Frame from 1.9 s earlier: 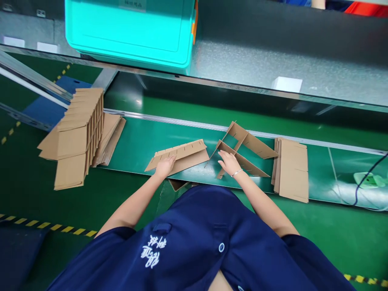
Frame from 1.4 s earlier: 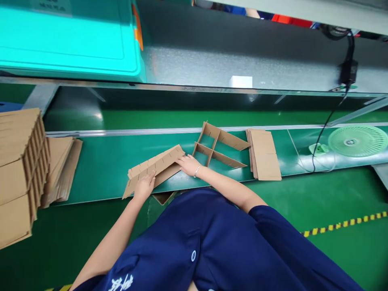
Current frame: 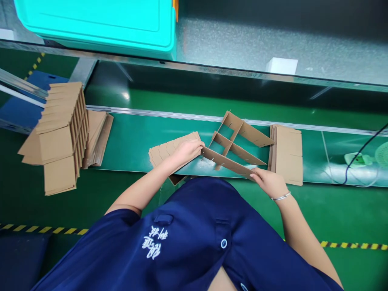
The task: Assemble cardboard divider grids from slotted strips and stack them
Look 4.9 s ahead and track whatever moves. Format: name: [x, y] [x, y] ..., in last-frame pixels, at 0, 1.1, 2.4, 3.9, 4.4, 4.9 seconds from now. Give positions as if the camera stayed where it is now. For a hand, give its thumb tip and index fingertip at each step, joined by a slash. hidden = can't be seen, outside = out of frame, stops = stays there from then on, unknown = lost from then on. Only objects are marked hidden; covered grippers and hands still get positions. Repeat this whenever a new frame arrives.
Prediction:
cardboard divider grid: [238, 142] [238, 142] [236, 144] [231, 147] stops
long slotted cardboard strip: [227, 163] [224, 164] [220, 167] [224, 172] stops
left hand: [201, 147]/[205, 149] [199, 147]/[203, 148] [217, 173]/[213, 172] [205, 146]/[202, 139] [208, 146]/[208, 144] [208, 146]/[209, 144]
right hand: [252, 174]/[252, 174] [246, 176]/[248, 177] [214, 164]/[215, 164] [254, 157]/[257, 149] [270, 173]/[279, 168] [260, 165]/[261, 158]

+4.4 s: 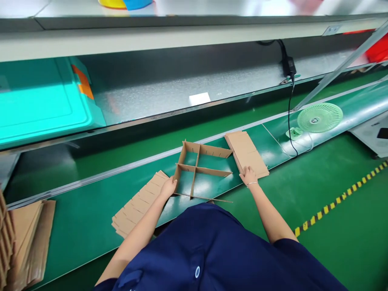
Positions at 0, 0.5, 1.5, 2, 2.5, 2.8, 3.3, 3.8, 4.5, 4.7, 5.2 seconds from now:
cardboard divider grid: [199, 170] [199, 169] [200, 169] [195, 159] [195, 166] [194, 164] [192, 163] [194, 166] stops
long slotted cardboard strip: [203, 199] [202, 198] [204, 198] [200, 185] [211, 179] [213, 177] [215, 176] [209, 183] [209, 185] stops
short slotted cardboard strip: [249, 155] [249, 155] [249, 155] [249, 155] [249, 155] [249, 155] [248, 156] [226, 139] [220, 143] [221, 148] [220, 149]
left hand: [176, 180]/[176, 177] [176, 180]/[177, 176] [176, 180]/[176, 180] [172, 173]/[172, 165] [167, 186]/[165, 179] [173, 179]/[163, 171] [199, 190]/[200, 179] [204, 162]/[203, 153] [204, 164]/[204, 154] [204, 165]/[204, 155] [204, 147]/[201, 137]
right hand: [241, 174]/[245, 167] [228, 174]/[226, 166] [198, 157]/[201, 158] [197, 155]/[198, 155] [212, 188]/[209, 186] [236, 174]/[234, 170] [244, 171]/[247, 164] [240, 146]/[240, 138] [229, 146]/[228, 140] [231, 153]/[231, 144] [226, 153]/[225, 144]

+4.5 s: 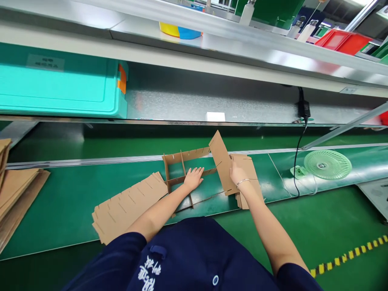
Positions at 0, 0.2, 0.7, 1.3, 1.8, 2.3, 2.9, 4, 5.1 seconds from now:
short slotted cardboard strip: [223, 162] [222, 168] [220, 168] [218, 167] [217, 165] [218, 167] stops
left hand: [202, 179]/[204, 169] [202, 180]/[205, 170] [206, 162]/[207, 151] [211, 174]/[213, 173] [220, 202]/[224, 199] [220, 202]/[225, 199] [220, 193]/[221, 191] [211, 173]/[212, 172] [219, 202]/[223, 198]
right hand: [231, 169]/[231, 162] [232, 176]/[233, 167] [227, 175]/[228, 165] [223, 175]/[224, 168] [221, 174]/[223, 166] [222, 175]/[222, 166] [218, 175]/[221, 167] [219, 172]/[218, 166] [219, 171]/[218, 164]

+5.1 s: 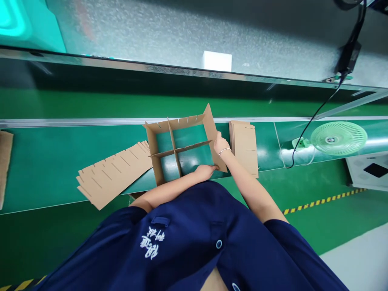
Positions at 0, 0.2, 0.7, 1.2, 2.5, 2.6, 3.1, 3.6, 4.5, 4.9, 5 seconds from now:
short slotted cardboard strip: [214, 138] [214, 139] [215, 140] [217, 145] [214, 149] [214, 149] [214, 149] hidden hidden [216, 140] [216, 139]
short slotted cardboard strip: [246, 149] [246, 149] [246, 149] [246, 149] [243, 152] [239, 155] [249, 150] [218, 143] [209, 145] stops
left hand: [214, 173]/[218, 168] [211, 170]/[218, 166] [198, 120]/[200, 116] [194, 120]/[195, 122] [205, 154]/[210, 147] [204, 154]/[209, 146] [196, 146]/[200, 138] [198, 131]/[199, 118] [204, 147]/[203, 145] stops
right hand: [216, 142]/[216, 134] [217, 142]/[216, 135] [213, 130]/[215, 126] [217, 138]/[216, 134] [236, 157]/[239, 153] [236, 158]/[238, 154] [256, 158]/[257, 152] [225, 141]/[229, 131] [213, 146]/[217, 135] [209, 147]/[213, 135] [209, 147]/[213, 135]

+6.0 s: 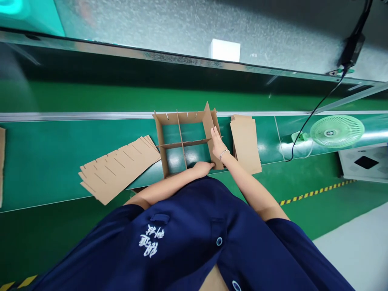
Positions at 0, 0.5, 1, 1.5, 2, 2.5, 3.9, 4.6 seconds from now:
short slotted cardboard strip: [218, 133] [217, 131] [220, 143] [220, 143] hidden hidden [224, 134] [221, 133]
short slotted cardboard strip: [246, 145] [246, 145] [246, 145] [255, 138] [217, 134] [215, 134] [210, 135] [207, 136]
left hand: [210, 169]/[214, 167] [212, 169]/[214, 167] [203, 161]/[206, 157] [197, 140]/[197, 136] [200, 138]/[200, 134] [200, 138]/[200, 134] [202, 139]/[204, 140] [201, 150]/[204, 141]
right hand: [217, 147]/[212, 127] [213, 146]/[210, 130] [223, 136]/[229, 126] [259, 142]/[260, 137] [224, 129]/[228, 120] [223, 127]/[225, 119] [211, 134]/[213, 125] [209, 135]/[211, 135]

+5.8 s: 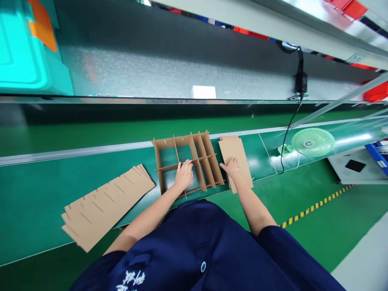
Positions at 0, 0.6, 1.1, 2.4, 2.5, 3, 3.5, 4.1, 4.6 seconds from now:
short slotted cardboard strip: [213, 158] [212, 153] [210, 149] [214, 155] stops
short slotted cardboard strip: [198, 162] [198, 162] [198, 162] [198, 162] [198, 162] [198, 162] [198, 162] [194, 157] [191, 154]
short slotted cardboard strip: [236, 162] [221, 156] [195, 160] [191, 163] [191, 163] [191, 163] [191, 163] hidden hidden
short slotted cardboard strip: hidden hidden [237, 161] [237, 161] [237, 161] [238, 163] [242, 162] [182, 164] [174, 164]
left hand: [190, 172]/[194, 166] [181, 158]/[180, 149] [182, 158]/[182, 148] [199, 161]/[199, 149] [200, 162]/[200, 151] [166, 157]/[163, 148] [164, 158]/[162, 149] [163, 157]/[162, 147] [170, 165]/[170, 156]
right hand: [223, 164]/[232, 157] [234, 153]/[231, 149] [201, 155]/[202, 153] [230, 162]/[237, 156] [230, 171]/[239, 164] [231, 177]/[236, 169] [252, 178]/[253, 172] [200, 170]/[199, 168] [188, 170]/[189, 162]

